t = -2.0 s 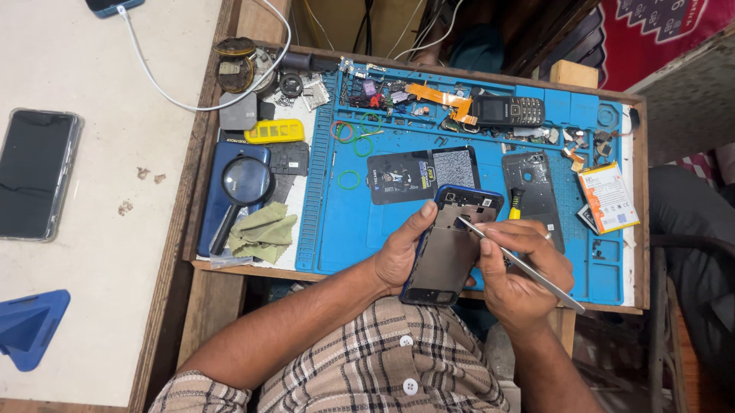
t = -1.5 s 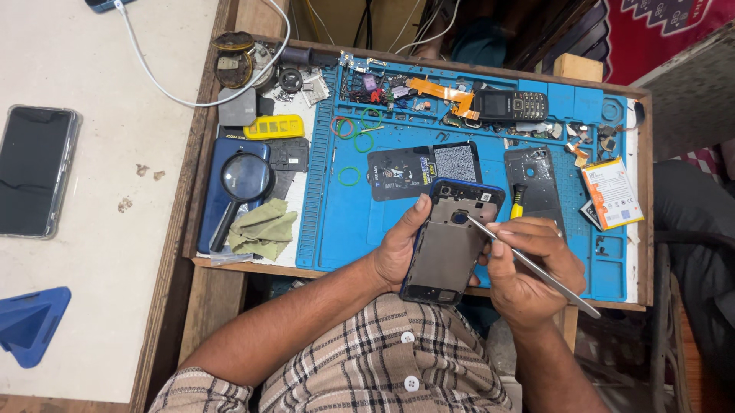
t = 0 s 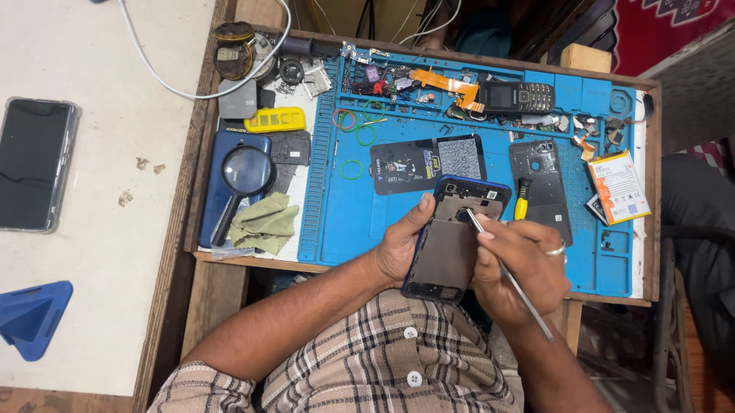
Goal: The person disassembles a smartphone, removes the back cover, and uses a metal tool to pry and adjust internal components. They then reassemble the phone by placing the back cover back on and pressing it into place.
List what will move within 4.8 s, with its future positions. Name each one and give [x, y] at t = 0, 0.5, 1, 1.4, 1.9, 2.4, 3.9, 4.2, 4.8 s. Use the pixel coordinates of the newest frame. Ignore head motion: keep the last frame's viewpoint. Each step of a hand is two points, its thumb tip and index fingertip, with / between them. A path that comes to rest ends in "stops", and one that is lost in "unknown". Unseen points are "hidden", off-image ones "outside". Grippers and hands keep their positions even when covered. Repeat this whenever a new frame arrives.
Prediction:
metal tweezers: [510, 275] [493, 274] [560, 240] [554, 219] [563, 216] [549, 212] [547, 253] [552, 249] [547, 256]
left hand: [425, 194]/[482, 211] [428, 199]/[485, 211] [419, 186]/[489, 203] [427, 183]/[491, 209] [435, 191]/[493, 215] [436, 192]/[492, 216] [432, 189]/[496, 213] [434, 191]/[497, 217] [435, 195]/[497, 220]
right hand: [477, 240]/[485, 233] [463, 235]/[475, 233] [529, 214]/[535, 205] [502, 200]/[523, 190] [505, 200]/[523, 188] [509, 197]/[516, 190] [515, 236]/[518, 224] [519, 232]/[519, 224] [513, 234]/[514, 231]

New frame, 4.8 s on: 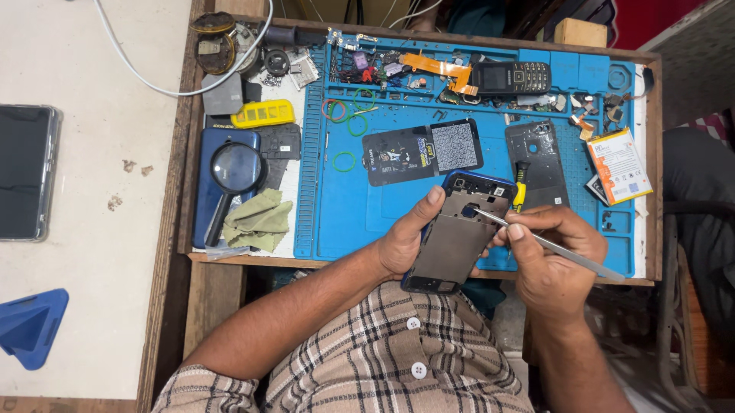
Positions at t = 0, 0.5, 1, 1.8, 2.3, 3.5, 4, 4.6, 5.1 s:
blue smartphone with exposed frame: [458, 232] [458, 231] [459, 233] [462, 233] [458, 228] [459, 233] [461, 241] [458, 245] [460, 249]
metal tweezers: [549, 244] [548, 250] [550, 248] [507, 275] [511, 265] [525, 262] [566, 220] [548, 223] [557, 218]
left hand: [432, 186]/[497, 209] [428, 184]/[493, 208] [430, 187]/[493, 209] [437, 190]/[483, 211] [432, 183]/[486, 202] [459, 238]/[482, 216] [467, 234]/[498, 221] [471, 240]/[500, 230] [473, 242]/[502, 229]
right hand: [514, 223]/[515, 220] [518, 227]/[519, 222] [518, 227]/[519, 222] [481, 243]/[493, 233] [482, 237]/[490, 231] [491, 232]/[499, 230] [533, 202]/[529, 193] [504, 204]/[499, 203] [507, 193]/[504, 193]

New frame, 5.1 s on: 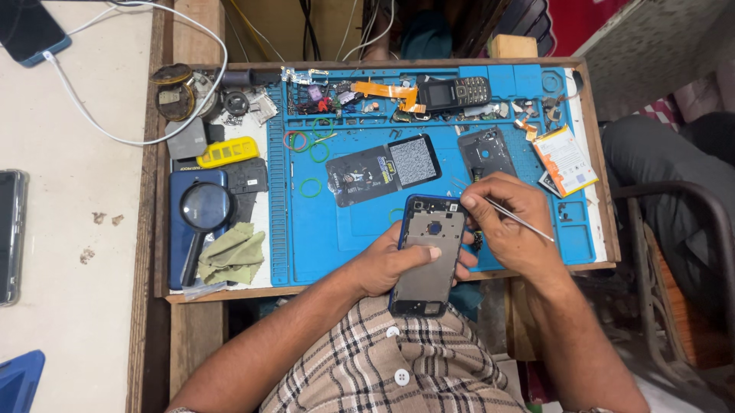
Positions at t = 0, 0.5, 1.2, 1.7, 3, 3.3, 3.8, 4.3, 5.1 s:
blue smartphone with exposed frame: [428, 256] [415, 258] [408, 246] [389, 226] [401, 223] [402, 220] [399, 213] [390, 196] [387, 210]
metal tweezers: [512, 216] [500, 213] [504, 229] [477, 237] [500, 226] [499, 225] [502, 231] [495, 214] [490, 228]
left hand: [437, 247]/[465, 232] [416, 228]/[441, 224] [391, 230]/[419, 195] [371, 233]/[373, 221] [373, 233]/[376, 223] [370, 224]/[372, 215] [364, 216]/[365, 206] [353, 202]/[355, 190] [351, 207]/[355, 196]
right hand: [464, 199]/[463, 199] [452, 208]/[455, 195] [458, 227]/[462, 214] [440, 225]/[445, 214] [462, 219]/[463, 204] [462, 217]/[463, 202] [460, 215]/[466, 208] [460, 205]/[465, 194] [456, 213]/[462, 197]

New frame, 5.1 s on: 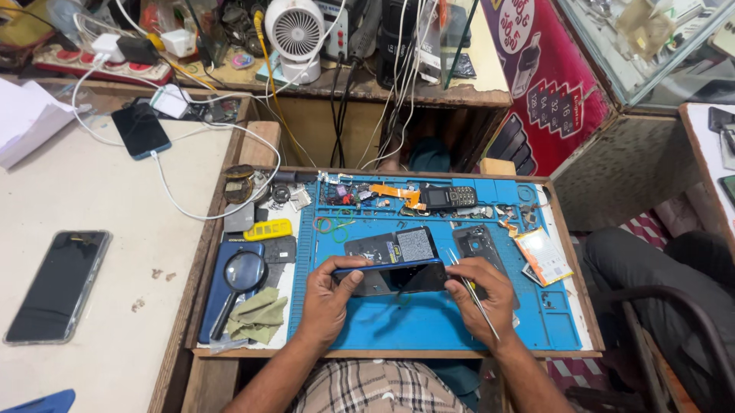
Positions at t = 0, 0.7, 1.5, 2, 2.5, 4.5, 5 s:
blue smartphone with exposed frame: [389, 278] [400, 282] [396, 283] [398, 283] [400, 288] hidden hidden
left hand: [360, 273]/[364, 265] [371, 279]/[374, 270] [368, 277]/[370, 270] [371, 280]/[373, 272] [376, 287]/[377, 279] unknown

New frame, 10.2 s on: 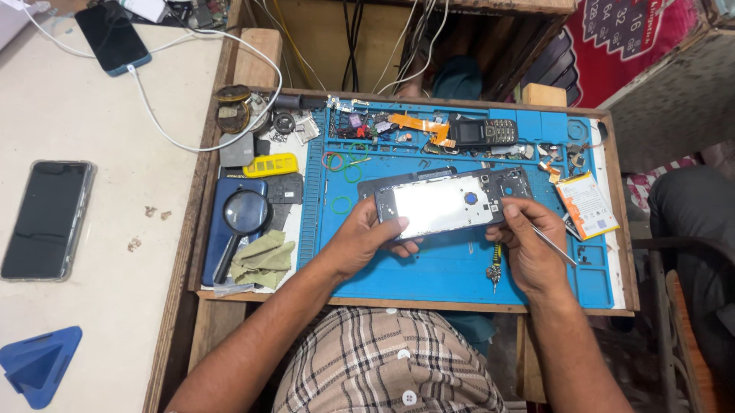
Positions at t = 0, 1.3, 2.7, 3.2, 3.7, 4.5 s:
blue smartphone with exposed frame: [439, 205] [465, 234] [469, 226] [459, 214] stops
metal tweezers: [544, 237] [546, 252] [539, 238] [522, 237] [500, 248] [515, 242]
left hand: [405, 220]/[412, 211] [434, 262]/[433, 232] [439, 247]/[434, 229] [437, 247]/[426, 224] [435, 251]/[425, 229] [421, 248]/[420, 223]
right hand: [511, 210]/[501, 203] [514, 226]/[521, 220] [508, 214]/[503, 202] [486, 225]/[486, 202] [456, 246]/[473, 209] [472, 234]/[476, 218]

